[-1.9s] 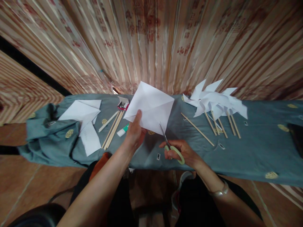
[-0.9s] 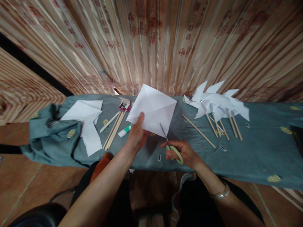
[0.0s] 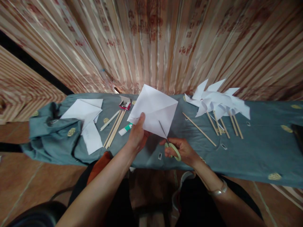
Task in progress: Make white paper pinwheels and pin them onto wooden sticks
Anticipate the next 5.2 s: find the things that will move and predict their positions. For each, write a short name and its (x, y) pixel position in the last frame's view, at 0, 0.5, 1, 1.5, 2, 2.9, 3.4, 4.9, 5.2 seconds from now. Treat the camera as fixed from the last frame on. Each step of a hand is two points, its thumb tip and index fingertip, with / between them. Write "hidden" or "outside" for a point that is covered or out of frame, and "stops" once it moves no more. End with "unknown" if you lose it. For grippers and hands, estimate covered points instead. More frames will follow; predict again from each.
creased white paper square: (153, 111) (153, 111) (154, 113) (156, 114) (156, 114) (156, 114) (145, 109) hidden (158, 117)
scissors with pale green handles: (168, 143) (166, 142) (167, 141) (167, 141) (167, 141) (167, 140) (183, 144) hidden (185, 119)
left hand: (145, 113)/(147, 110) (144, 113)/(147, 111) (146, 115)/(149, 112) (147, 116)/(150, 112) (146, 115)/(149, 112) (147, 115)/(151, 112) (136, 110)/(136, 105) (148, 114)/(159, 115) (161, 123)/(158, 114)
right hand: (163, 151)/(160, 147) (161, 150)/(159, 146) (161, 149)/(159, 145) (161, 149)/(158, 140) (160, 150)/(158, 140) (160, 148)/(158, 140) (181, 148)/(174, 148) unknown

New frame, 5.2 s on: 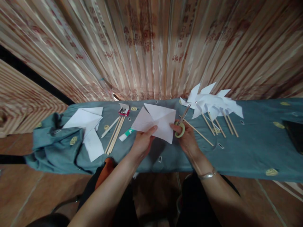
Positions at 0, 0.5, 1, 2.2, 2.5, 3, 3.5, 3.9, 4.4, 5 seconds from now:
creased white paper square: (156, 122) (141, 111) (142, 114) (143, 114) (142, 113) (141, 113) (143, 114) (143, 114) (143, 115) (146, 115)
scissors with pale green handles: (181, 122) (166, 143) (162, 145) (162, 145) (161, 145) (160, 144) stops
left hand: (159, 126)/(155, 118) (144, 120)/(138, 107) (144, 122)/(141, 110) (146, 121)/(142, 110) (145, 120)/(140, 109) (145, 121)/(140, 110) (146, 123)/(142, 112) (146, 123)/(141, 112) (146, 124)/(143, 114) (148, 125)/(145, 118)
right hand: (171, 125)/(173, 122) (165, 147)/(159, 148) (159, 152)/(156, 152) (156, 153)/(156, 151) (155, 154)/(156, 151) (155, 155)/(156, 150) (154, 155)/(155, 150) (153, 154)/(155, 150) stops

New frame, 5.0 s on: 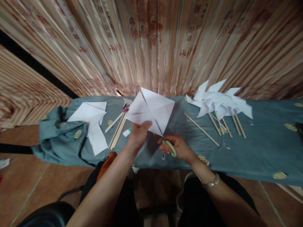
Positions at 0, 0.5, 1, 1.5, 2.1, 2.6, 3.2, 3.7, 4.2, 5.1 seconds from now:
creased white paper square: (151, 111) (151, 112) (152, 113) (154, 113) (154, 114) (154, 114) (153, 115) (147, 113) (162, 125) (171, 117)
scissors with pale green handles: (164, 139) (164, 139) (165, 139) (165, 138) (165, 138) (165, 138) (164, 138) (172, 146) (203, 126) (201, 121)
left hand: (153, 122)/(150, 114) (154, 123)/(151, 120) (155, 124)/(152, 119) (156, 125)/(154, 121) (156, 126)/(153, 121) (156, 126)/(153, 122) (155, 126)/(152, 123) (151, 121)/(146, 112) (158, 136)/(156, 130) (149, 120)/(157, 116)
right hand: (158, 149)/(159, 145) (158, 147)/(159, 145) (157, 146)/(159, 145) (158, 145)/(159, 145) (158, 145)/(160, 145) (158, 144)/(160, 146) (156, 145)/(158, 146) (168, 157)/(169, 157) (191, 129)/(191, 124) (187, 123)/(188, 122)

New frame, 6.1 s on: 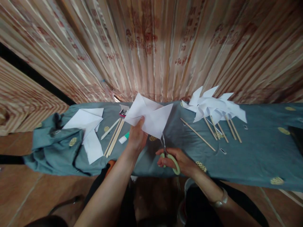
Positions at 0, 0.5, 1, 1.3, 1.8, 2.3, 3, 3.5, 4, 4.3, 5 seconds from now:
creased white paper square: (149, 116) (152, 117) (152, 117) (152, 117) (151, 116) (149, 117) (152, 119) (152, 119) (154, 120) (154, 119) (157, 121)
left hand: (146, 115)/(144, 109) (148, 118)/(147, 112) (149, 118)/(149, 113) (149, 118)/(148, 113) (145, 118)/(146, 113) (145, 119)/(144, 111) (149, 120)/(148, 117) (148, 121)/(148, 117) (150, 121)/(149, 119) (151, 122)/(150, 120) (153, 124)/(152, 120)
right hand: (160, 161)/(156, 157) (162, 157)/(158, 155) (161, 156)/(158, 155) (161, 157)/(158, 155) (158, 158)/(158, 155) (158, 159)/(158, 155) (158, 157)/(158, 153) (158, 157)/(159, 153) (158, 157)/(159, 152) (158, 156)/(159, 152) (159, 156)/(159, 146)

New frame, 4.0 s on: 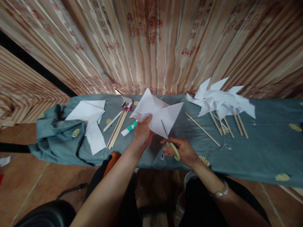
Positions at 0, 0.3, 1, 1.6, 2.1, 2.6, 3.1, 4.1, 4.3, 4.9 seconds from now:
creased white paper square: (157, 112) (157, 112) (160, 113) (162, 114) (162, 114) (162, 114) (162, 115) (166, 134) (166, 135) (163, 136)
scissors with pale green handles: (169, 141) (169, 141) (170, 141) (171, 140) (171, 140) (171, 140) (171, 140) (206, 142) (207, 142) (204, 141)
left hand: (153, 113)/(153, 112) (154, 114)/(153, 112) (156, 116)/(155, 113) (159, 117)/(157, 113) (159, 118)/(157, 113) (160, 118)/(158, 116) (159, 118)/(157, 116) (170, 137)/(167, 130) (160, 129)/(155, 118) (167, 150)/(169, 140)
right hand: (161, 150)/(161, 145) (161, 149)/(161, 145) (162, 149)/(162, 139) (162, 147)/(162, 141) (163, 147)/(163, 142) (162, 146)/(164, 143) (162, 146)/(162, 140) (208, 148)/(209, 141) (208, 147)/(209, 138) (204, 145)/(205, 139)

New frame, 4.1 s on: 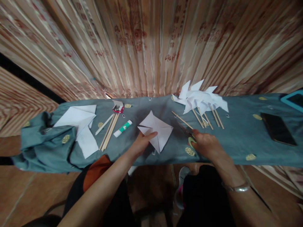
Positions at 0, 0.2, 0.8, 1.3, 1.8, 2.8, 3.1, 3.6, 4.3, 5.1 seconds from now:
left hand: (158, 133)/(156, 127) (149, 127)/(144, 118) (157, 147)/(159, 137) (158, 148)/(159, 137) (158, 148)/(158, 137) (158, 149)/(158, 137) (158, 149)/(158, 137) (158, 149)/(158, 137) (134, 135)/(138, 130) (126, 129)/(127, 125)
right hand: (193, 141)/(193, 134) (193, 140)/(193, 132) (189, 138)/(190, 133) (193, 132)/(193, 132) (192, 131)/(194, 132) (167, 126)/(169, 117) (174, 125)/(175, 115) (178, 122)/(179, 113) (161, 120)/(161, 112) (149, 125)/(149, 119)

